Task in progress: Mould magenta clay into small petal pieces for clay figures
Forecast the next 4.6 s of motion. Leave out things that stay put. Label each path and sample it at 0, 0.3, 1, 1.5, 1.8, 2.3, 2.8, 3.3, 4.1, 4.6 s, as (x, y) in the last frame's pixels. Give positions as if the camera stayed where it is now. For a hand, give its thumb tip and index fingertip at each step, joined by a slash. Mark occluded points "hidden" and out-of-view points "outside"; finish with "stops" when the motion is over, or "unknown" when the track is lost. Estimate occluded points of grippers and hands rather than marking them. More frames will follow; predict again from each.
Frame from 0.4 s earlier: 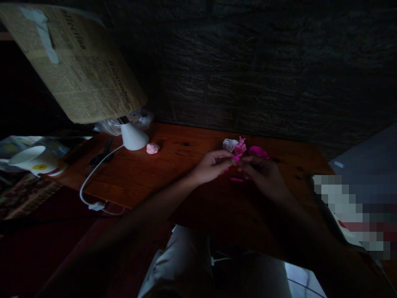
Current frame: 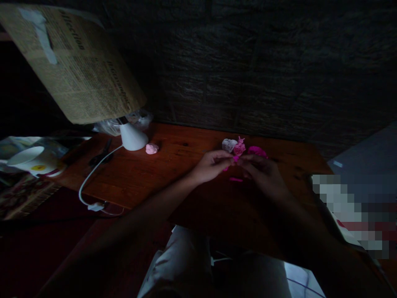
small magenta clay bud: (236, 159) (236, 159) (237, 162) (246, 154) (245, 154) (246, 157) (241, 156) (240, 156) (239, 158) (238, 158)
magenta clay strip: (236, 180) (236, 180) (236, 180) (236, 180) (238, 179) (237, 166) (234, 161) stops
left hand: (237, 161)/(236, 163) (238, 164)/(237, 164) (238, 164)/(236, 167) (239, 188)/(234, 180) (237, 180)/(236, 180) (240, 168)/(239, 168) (239, 163)/(235, 158) (238, 164)/(233, 156) (239, 166)/(235, 156) (239, 166)/(235, 159)
right hand: (238, 160)/(235, 163) (236, 160)/(234, 162) (237, 162)/(234, 165) (245, 156)/(243, 152) (244, 156)/(245, 154) (244, 157)/(247, 155) (243, 157)/(241, 152) (240, 160)/(241, 156) (239, 160)/(238, 157) (238, 160)/(237, 157)

